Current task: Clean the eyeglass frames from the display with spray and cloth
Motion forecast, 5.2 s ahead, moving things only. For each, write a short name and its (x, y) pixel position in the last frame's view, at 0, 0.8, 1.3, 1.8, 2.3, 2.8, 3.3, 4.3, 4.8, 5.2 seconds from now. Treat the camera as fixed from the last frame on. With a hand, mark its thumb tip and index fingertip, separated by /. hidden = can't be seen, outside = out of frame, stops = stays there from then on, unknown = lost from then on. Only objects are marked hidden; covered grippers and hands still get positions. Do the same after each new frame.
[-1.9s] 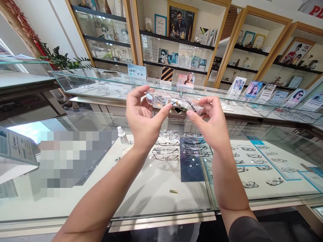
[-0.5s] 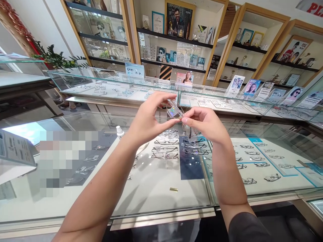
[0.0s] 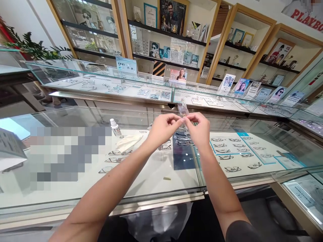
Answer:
clear-framed eyeglasses: (183, 110) (190, 145) (189, 148) (182, 150) stops
black-framed eyeglasses: (185, 143) hidden hidden (192, 140) (176, 124) (159, 126) (163, 128) (164, 126) (168, 131) (165, 128)
left hand: (183, 121)/(181, 124) (190, 144)/(187, 147) (189, 146)/(187, 148) (189, 142)/(188, 143) (178, 125)/(174, 127) (158, 125)/(158, 127) (162, 128)/(161, 130) (163, 128)/(160, 130) (168, 134)/(166, 134) (165, 130)/(162, 131)
right hand: (184, 117)/(185, 120) (211, 123)/(216, 132) (207, 124)/(214, 132) (209, 124)/(215, 133) (204, 125)/(211, 134) (165, 129)/(172, 136) (165, 133)/(166, 134) (182, 121)/(185, 118) (170, 127)/(171, 122) (175, 126)/(177, 118)

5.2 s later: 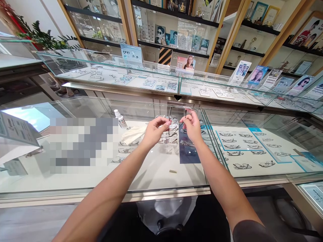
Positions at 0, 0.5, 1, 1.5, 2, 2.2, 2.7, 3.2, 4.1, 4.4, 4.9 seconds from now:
black-framed eyeglasses: (172, 120) (166, 124) (168, 118) (168, 121) (193, 110) (193, 111) (181, 117) (170, 119) (179, 116) (181, 116) (180, 119)
small white spray bottle: (121, 119) (121, 119) (121, 119) (121, 119) (121, 118) (121, 116) (145, 117) (158, 124) (166, 128) (141, 113) (119, 119)
left hand: (172, 122)/(169, 124) (159, 113)/(155, 115) (170, 122)/(167, 122) (163, 118)/(163, 115) (128, 121)/(120, 116) (128, 119)/(124, 115) (133, 103)/(149, 119) (160, 116)/(161, 126) (170, 124)/(167, 133) (147, 110)/(149, 115) (125, 118)/(120, 116)
right hand: (183, 119)/(185, 110) (184, 119)/(186, 117) (169, 128)/(168, 119) (171, 125)/(170, 123) (190, 115)/(187, 117) (194, 113)/(191, 115) (180, 120)/(178, 124) (170, 126)/(169, 133) (180, 118)/(176, 123) stops

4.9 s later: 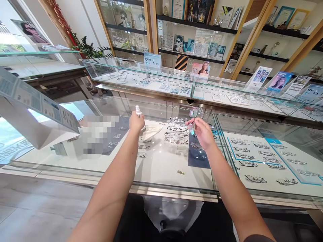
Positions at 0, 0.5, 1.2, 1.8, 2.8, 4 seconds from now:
black-framed eyeglasses: (194, 121) (194, 121) (194, 120) (194, 120) (182, 127) (183, 127)
cream cleaning cloth: (151, 132) (151, 132) (156, 127) (167, 118) (176, 125) (179, 123)
left hand: (144, 116)/(140, 114) (141, 110)/(131, 105) (157, 129)/(154, 127) (163, 111)/(164, 112) (182, 122)/(181, 126) (186, 127)/(182, 125)
right hand: (194, 121)/(191, 124) (194, 121)/(191, 124) (195, 120)/(191, 123) (194, 121)/(191, 125) (184, 128)/(182, 134) (182, 129)/(179, 135)

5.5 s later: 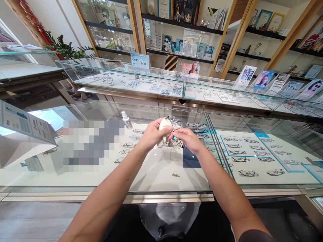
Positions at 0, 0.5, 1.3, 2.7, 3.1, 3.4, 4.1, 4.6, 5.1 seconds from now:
black-framed eyeglasses: (173, 132) (172, 130) (172, 132) (177, 122) (178, 122) (178, 123) (184, 119) (184, 120) (180, 121)
cream cleaning cloth: (166, 130) (166, 132) (167, 131) (174, 139) (175, 135) (174, 138) (177, 134) (177, 134) (175, 134)
left hand: (175, 128)/(170, 128) (168, 120)/(168, 127) (166, 117)/(169, 125) (182, 134)/(180, 134) (183, 134)/(182, 129) (178, 127)/(179, 129) (183, 132)/(182, 133) (182, 134)/(181, 130) (181, 130)/(179, 129)
right hand: (173, 133)/(170, 140) (174, 131)/(171, 137) (173, 131)/(170, 137) (178, 126)/(173, 128) (179, 124)/(175, 127) (178, 125)/(174, 127) (184, 121)/(181, 121) (185, 121)/(181, 121) (180, 124)/(174, 124)

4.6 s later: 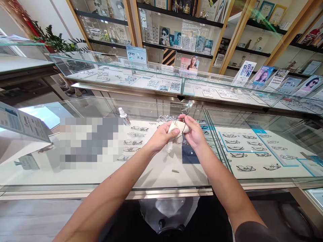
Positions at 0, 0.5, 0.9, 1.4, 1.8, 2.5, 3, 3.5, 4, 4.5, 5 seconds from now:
black-framed eyeglasses: (184, 116) (180, 118) (180, 119) (180, 117) (181, 119) (179, 119) (185, 116) (194, 114) (197, 109) (184, 120) (180, 125)
cream cleaning cloth: (177, 130) (175, 131) (173, 132) (173, 131) (174, 132) (172, 132) (170, 127) (175, 132) (154, 132) (127, 131) (127, 131)
left hand: (182, 131)/(181, 126) (180, 127)/(178, 125) (177, 123)/(176, 126) (180, 128)/(177, 125) (176, 122)/(178, 125) (174, 119)/(176, 125) (166, 114)/(171, 116) (178, 125)/(183, 124) (148, 113)/(148, 121) (176, 127)/(168, 104) (180, 132)/(175, 116)
right hand: (185, 117)/(181, 117) (180, 120)/(173, 121) (179, 121)/(174, 122) (179, 121)/(176, 123) (180, 121)/(177, 121) (178, 122)/(175, 122) (180, 119)/(178, 122) (188, 117)/(186, 121) (197, 112)/(194, 116) (187, 123)/(189, 129) (185, 128)/(188, 135)

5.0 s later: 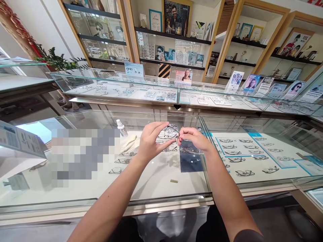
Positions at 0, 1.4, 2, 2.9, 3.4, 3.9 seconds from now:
black-framed eyeglasses: (174, 133) (178, 88) stops
left hand: (175, 139)/(169, 124) (174, 98)/(158, 81) (175, 99)/(161, 78) (174, 98)/(161, 82) (170, 97)/(160, 83) (171, 97)/(160, 86)
right hand: (179, 135)/(182, 141) (192, 100)/(200, 86) (192, 101)/(198, 91) (195, 102)/(199, 91) (197, 99)/(199, 85) (197, 99)/(199, 85)

